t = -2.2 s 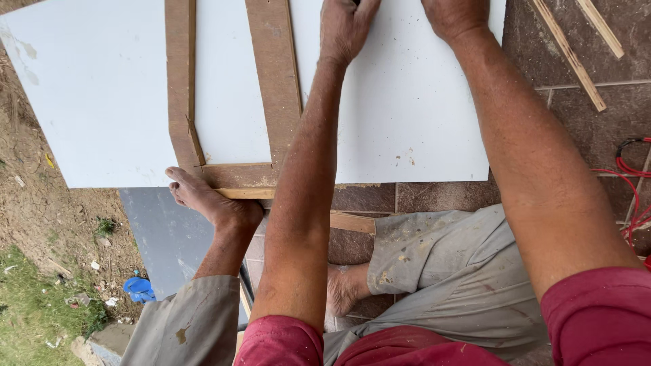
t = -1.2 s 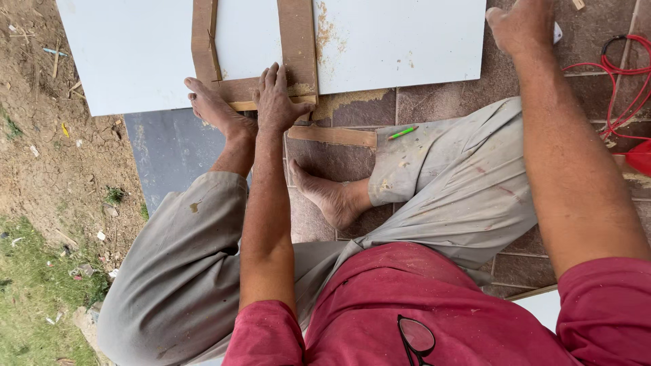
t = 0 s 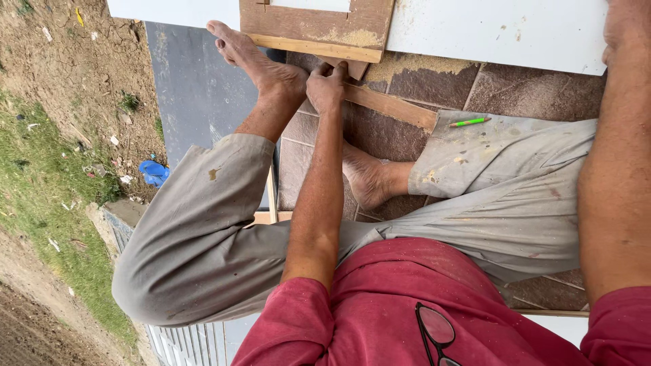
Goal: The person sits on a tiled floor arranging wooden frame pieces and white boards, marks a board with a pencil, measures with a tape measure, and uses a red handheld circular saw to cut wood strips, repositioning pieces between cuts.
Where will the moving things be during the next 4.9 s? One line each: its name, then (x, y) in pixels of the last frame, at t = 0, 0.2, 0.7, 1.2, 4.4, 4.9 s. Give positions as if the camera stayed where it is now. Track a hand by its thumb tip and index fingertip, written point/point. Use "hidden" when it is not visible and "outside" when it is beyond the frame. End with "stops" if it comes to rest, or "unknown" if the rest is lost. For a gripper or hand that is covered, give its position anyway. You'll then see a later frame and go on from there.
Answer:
large white board: (407, 22) (404, 6) outside outside hidden outside
brown wooden guide frame: (315, 25) (315, 25) (315, 25) (315, 25) outside outside
wooden support strip: (352, 69) (356, 70) (394, 66) hidden hidden hidden
left hand: (345, 59)/(328, 60) (345, 57)/(330, 61) (388, 72)/(377, 70) (411, 77)/(404, 76) (399, 88)/(427, 33) (400, 90)/(429, 30)

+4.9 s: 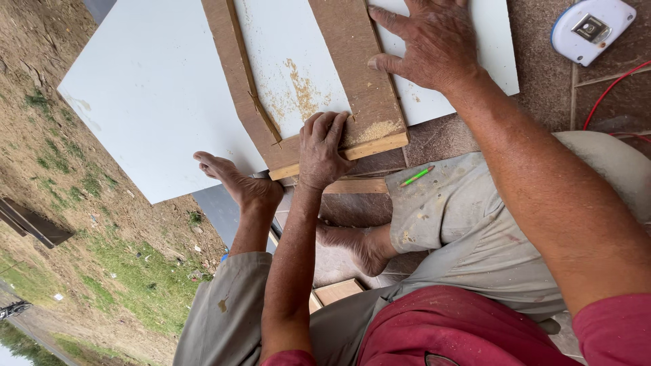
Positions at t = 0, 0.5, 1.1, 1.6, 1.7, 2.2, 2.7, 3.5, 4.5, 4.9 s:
brown wooden guide frame: (305, 81) (304, 68) (304, 65) (299, 54) (303, 75) (305, 80) (305, 84) (307, 114) stops
white and blue tape measure: (592, 29) (592, 29) (592, 29) (592, 29) (592, 29) (592, 29) (592, 29) (592, 29) outside (612, 295)
left hand: (354, 159)/(345, 112) (355, 157)/(342, 114) (355, 156)/(342, 112) (351, 147)/(340, 103) (351, 145)/(339, 101) (355, 138)/(343, 90) (356, 140)/(347, 94) (355, 133)/(340, 91) (367, 126)/(349, 80) (364, 127)/(346, 82)
right hand: (373, 67)/(380, 14) (370, 68)/(376, 20) (368, 68)/(377, 22) (366, 62)/(372, 5) (361, 62)/outside (364, 74)/(367, 6) (377, 77)/(383, 17) (605, 222)/(622, 207) (628, 80)/outside (635, 233)/outside

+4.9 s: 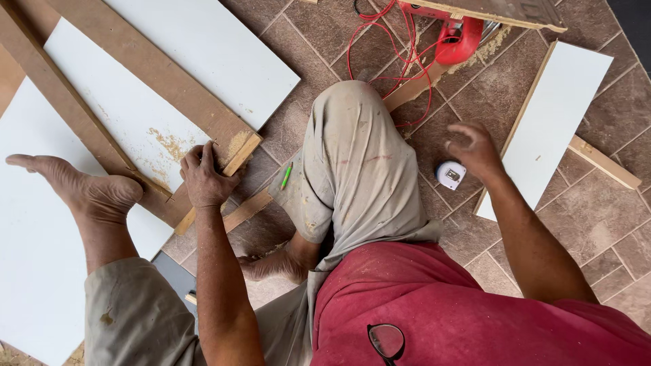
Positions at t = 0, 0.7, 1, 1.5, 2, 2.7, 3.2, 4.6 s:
red circular saw with plywood base: (463, 22) (463, 22) (463, 22) outside (277, 107) (221, 175) (227, 169) (216, 138)
left hand: (244, 169)/(211, 141) (292, 172)/(291, 167) (267, 218)/(266, 212) (238, 135)/(224, 114) (237, 125)/(223, 107) (244, 127)/(228, 107) (262, 141)/(231, 109) (267, 150)/(238, 117)
right hand: (447, 144)/(450, 128) (501, 45)/(477, 48) (482, 11)/(445, 33) outside outside (344, 101)/(338, 86) (348, 112)/(342, 98) (333, 109)/(328, 98)

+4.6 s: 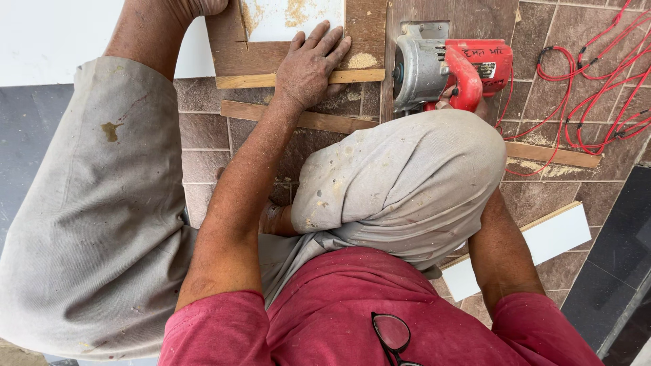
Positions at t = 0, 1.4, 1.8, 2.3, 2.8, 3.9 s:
red circular saw with plywood base: (453, 69) (458, 25) (460, 10) outside outside outside
right hand: (441, 117)/(445, 105) (446, 65)/(450, 54) (447, 46)/(452, 35) (447, 26)/(454, 12) outside outside

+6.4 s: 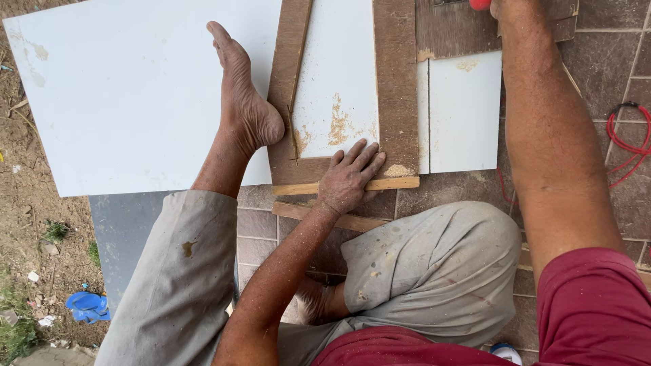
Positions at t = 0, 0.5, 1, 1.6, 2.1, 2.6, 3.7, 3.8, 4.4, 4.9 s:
red circular saw with plywood base: hidden hidden hidden outside outside (641, 298) stops
narrow white board strip: hidden hidden (465, 115) (465, 115) (465, 115) (465, 115) (465, 115) (467, 101) (646, 305) outside
left hand: (378, 194)/(384, 154) (376, 197)/(383, 157) (376, 192)/(381, 151) (375, 181)/(379, 138) (376, 180)/(383, 135) (369, 180)/(376, 138) (350, 190)/(350, 150) (345, 188)/(348, 148) (334, 180)/(341, 140) (339, 172)/(342, 133)

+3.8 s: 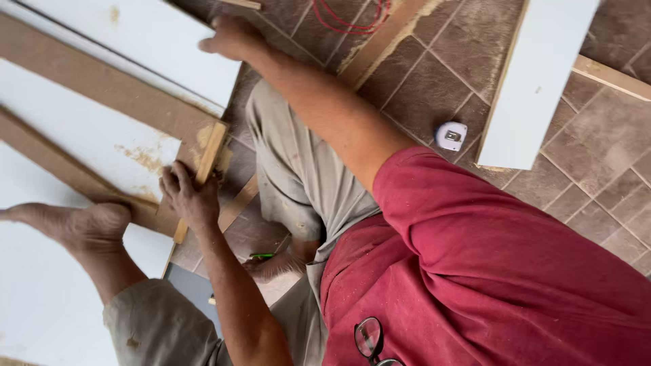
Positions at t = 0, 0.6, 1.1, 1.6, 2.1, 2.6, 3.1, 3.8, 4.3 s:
large white board: (71, 193) (71, 193) (71, 193) (71, 193) (71, 193) (71, 193) (71, 193) (78, 207) (83, 176)
brown wooden guide frame: (97, 132) (97, 132) (97, 132) (97, 132) (97, 132) (97, 132) (161, 155) (115, 132) (102, 132)
narrow white board strip: (137, 41) (224, 37) (578, 102) (527, 95) (445, 239) stops
left hand: (216, 173)/(173, 154) (214, 176)/(172, 153) (209, 168)/(167, 149) (211, 172)/(171, 149) (213, 168)/(171, 143) (207, 173)/(170, 141) (191, 168)/(163, 136) (215, 178)/(173, 156) (215, 185)/(173, 162)
right hand: (183, 37)/(204, 3) (314, 51)/(304, 66) (561, 128)/(550, 144) (527, 140)/(536, 143) (422, 80)/(419, 80) (246, 88)/(241, 84) (221, 63)/(211, 58) (151, 59)/(163, 58) (143, 39)/(151, 39)

